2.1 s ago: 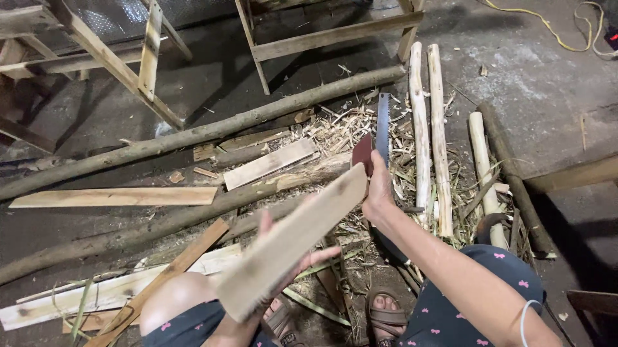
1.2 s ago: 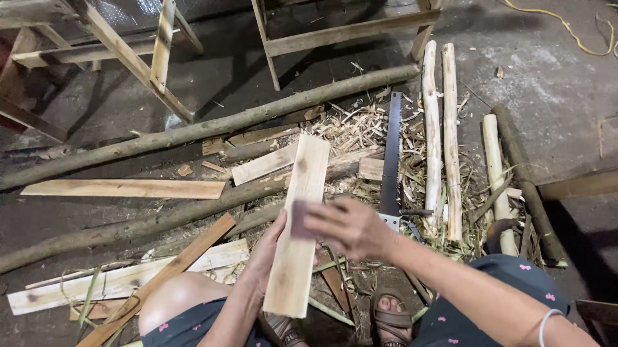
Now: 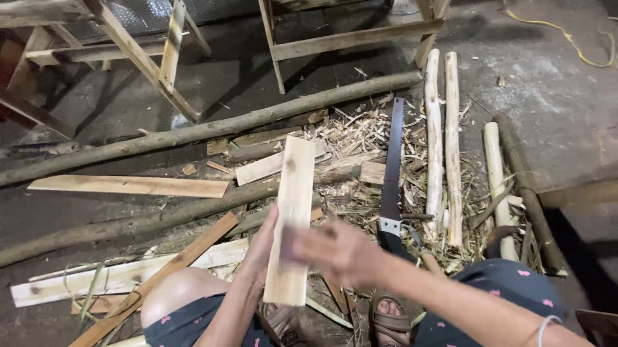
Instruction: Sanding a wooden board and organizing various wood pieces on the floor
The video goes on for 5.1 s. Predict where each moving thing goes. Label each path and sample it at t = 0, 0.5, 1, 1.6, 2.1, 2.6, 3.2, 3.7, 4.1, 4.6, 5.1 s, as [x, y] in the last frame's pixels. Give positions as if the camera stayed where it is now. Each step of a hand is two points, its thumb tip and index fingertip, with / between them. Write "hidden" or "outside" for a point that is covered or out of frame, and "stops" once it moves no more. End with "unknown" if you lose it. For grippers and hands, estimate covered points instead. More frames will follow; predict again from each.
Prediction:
pale wooden board with knots: [291, 220] [291, 216] [287, 214] [289, 210] [290, 212] [297, 217] [303, 266] [279, 259] [231, 237] [205, 183] [186, 166]
dark red sandpaper: [296, 246] [315, 202] [307, 238] [300, 227] [293, 235] [302, 197] [327, 188] [353, 158] [382, 141] [437, 161] [426, 160]
left hand: [276, 209]/[291, 212] [269, 203]/[286, 211] [268, 198]/[287, 209] [264, 201]/[288, 204] [269, 196]/[299, 205] [278, 202]/[306, 213] [307, 244]/[316, 235] [286, 259]/[285, 245] [244, 233]/[237, 225] [200, 202]/[206, 190] [180, 172]/[190, 161]
right hand: [310, 254]/[295, 239] [330, 228]/[309, 209] [327, 242]/[302, 226] [321, 236]/[298, 220] [314, 252]/[290, 233] [312, 223]/[294, 202] [331, 207]/[322, 191] [359, 167]/[356, 152] [387, 148]/[385, 137] [444, 168]/[441, 153] [431, 168]/[429, 147]

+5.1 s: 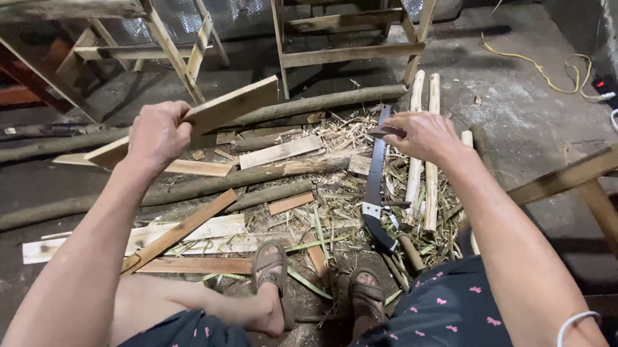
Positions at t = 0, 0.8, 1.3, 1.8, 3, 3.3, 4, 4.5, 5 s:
pale wooden board with knots: [188, 121] [212, 148] [252, 150] [268, 150] [266, 141] [276, 157] [284, 167] stops
dark red sandpaper: [384, 132] [373, 115] [371, 123] [361, 132] [365, 135] [364, 135] [365, 139] stops
pale board with green stain: hidden hidden hidden hidden hidden [263, 137] [269, 152] [272, 154] [245, 132]
short pale wooden board: [280, 152] [280, 152] [280, 152] [280, 152] [280, 135] [283, 157] [291, 176] hidden hidden
left hand: [184, 125]/[192, 118] [210, 141]/[216, 140] [248, 144]/[253, 141] [270, 150]/[267, 138] [274, 144]/[263, 132] [278, 166]/[273, 141] [262, 157]/[255, 145] [260, 159]/[258, 154] [240, 149]/[233, 139]
right hand: [387, 137]/[388, 123] [380, 124]/[379, 116] [372, 132]/[375, 126] [362, 138]/[364, 135] [367, 142]/[369, 138] [366, 142]/[368, 139] [367, 146]/[369, 143] [367, 147]/[369, 146] [372, 146]/[373, 143]

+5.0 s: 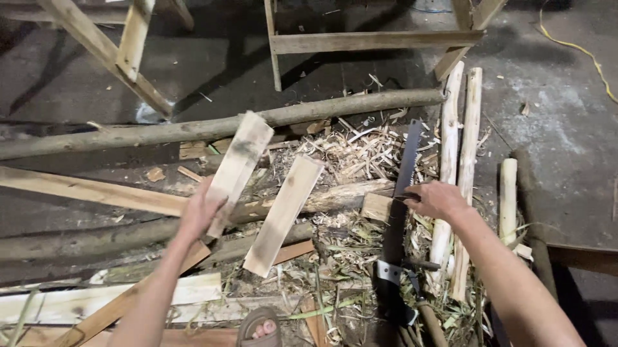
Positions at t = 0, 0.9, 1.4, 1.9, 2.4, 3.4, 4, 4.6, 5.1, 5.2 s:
pale wooden board with knots: [284, 215] [284, 215] [287, 218] [290, 213] [318, 147] [320, 185] [300, 202] [276, 211] [249, 214] [247, 204]
dark red sandpaper: [406, 198] [404, 194] [409, 200] [388, 202] [370, 224] stops
pale board with green stain: [235, 172] [283, 210] [274, 214] [281, 216] [303, 169] [311, 201] [292, 220] [258, 212] [223, 220] [223, 210]
short pale wooden board: hidden hidden hidden hidden [329, 122] [323, 167] [303, 184] [293, 206] [265, 205] [263, 193]
left hand: [227, 198]/[217, 178] [282, 239]/[260, 210] [279, 229]/[261, 215] [292, 235]/[278, 215] [315, 198]/[304, 168] [322, 209]/[316, 179] [301, 233]/[294, 204] [285, 234]/[279, 227] [226, 218]/[233, 211] [241, 217]/[242, 204]
right hand: [408, 202]/[407, 193] [404, 201]/[405, 190] [408, 206]/[408, 197] [374, 220]/[379, 187] [307, 188]/[322, 147] [317, 209]/[324, 182] [300, 233]/[303, 204] [269, 235]/[286, 186] [272, 274]/[280, 231] [272, 277]/[280, 228]

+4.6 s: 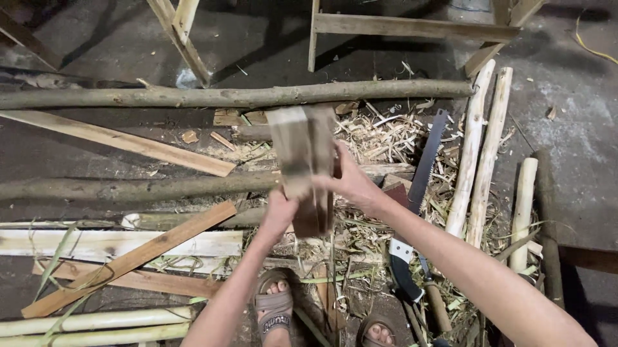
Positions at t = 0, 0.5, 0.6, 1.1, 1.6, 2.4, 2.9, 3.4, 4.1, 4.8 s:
pale wooden board with knots: [307, 169] [283, 167] [283, 158] [309, 188] [305, 240] [291, 239] [276, 224] [301, 242] [324, 250] [307, 252]
pale board with green stain: [294, 164] [264, 165] [265, 157] [297, 190] [301, 250] [291, 249] [270, 231] [303, 255] [324, 261] [305, 263]
short pale wooden board: [322, 169] [295, 164] [295, 153] [325, 184] [304, 231] [290, 230] [278, 215] [303, 230] [325, 239] [309, 242]
left hand: [313, 190]/[307, 185] [269, 162]/[269, 164] [282, 162]/[279, 158] [313, 220]/[306, 198] [316, 256]/[300, 222] [324, 261]/[271, 217] [302, 225]/[262, 207] [245, 216]/[257, 222] [274, 231]/[287, 229] [256, 225]/[279, 224]
right hand: [306, 178]/[321, 144] [306, 211]/[309, 187] [302, 218]/[309, 186] [301, 234]/[310, 210] [298, 260]/[304, 224] [301, 251]/[306, 218] [287, 256]/[296, 220] [406, 217]/[362, 204] [390, 243]/[377, 248] [384, 245]/[369, 249]

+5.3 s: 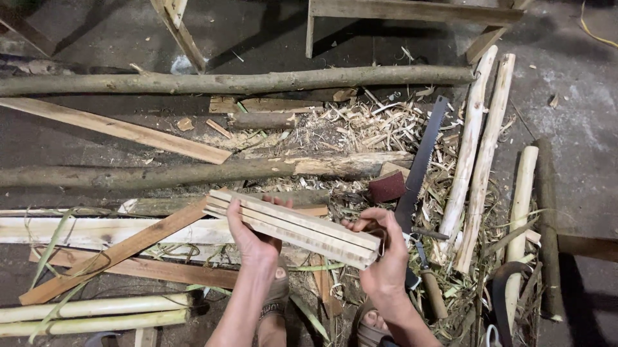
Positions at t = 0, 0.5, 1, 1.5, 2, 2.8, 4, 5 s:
pale wooden board with knots: [292, 228] [277, 217] [269, 188] [280, 195] [282, 194] [288, 203] [280, 206] [325, 196]
pale board with green stain: [289, 237] [273, 226] [271, 183] [292, 187] [293, 186] [299, 197] [292, 201] [339, 203]
short pale wooden board: [295, 218] [282, 207] [276, 203] [270, 200] [270, 199] [278, 207] [270, 214] [313, 197]
left hand: [236, 197]/[260, 194] [231, 186]/[236, 192] [230, 169]/[256, 144] [259, 149]/[273, 155] [258, 147]/[274, 155] [256, 147]/[274, 162] [237, 169]/[259, 174] [340, 229]/[318, 174]
right hand: [383, 219]/[368, 217] [379, 223]/[354, 216] [339, 243]/[338, 221] [341, 264]/[327, 216] [324, 266]/[323, 214] [335, 280]/[328, 233] [364, 238]/[337, 203] [301, 247]/[303, 194]

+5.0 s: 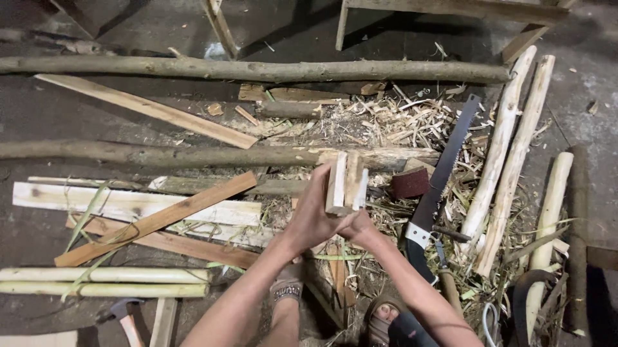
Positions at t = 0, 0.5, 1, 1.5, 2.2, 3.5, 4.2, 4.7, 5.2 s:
pale wooden board with knots: [348, 183] [368, 180] [243, 180] [247, 181] [296, 194] [315, 187] [311, 186] [319, 191] [298, 187]
pale board with green stain: [361, 190] [384, 185] [259, 182] [264, 185] [305, 198] [326, 190] [320, 194] [326, 199] [303, 182]
short pale wooden board: [336, 183] [356, 177] [231, 179] [230, 178] [287, 191] [306, 184] [304, 178] [313, 184] [290, 190]
left hand: [361, 214]/[344, 159] [374, 216]/[347, 159] [283, 195]/[263, 188] [283, 186]/[268, 184] [316, 209]/[291, 171] [319, 204]/[308, 182] [327, 208]/[321, 187] [330, 206]/[317, 183] [318, 197]/[305, 184]
right hand: [321, 232]/[326, 181] [321, 235]/[331, 184] [338, 213]/[330, 194] [331, 222]/[324, 201] [299, 227]/[305, 169] [295, 215]/[318, 181] [309, 219]/[323, 184] [309, 219]/[318, 185] [314, 226]/[325, 196]

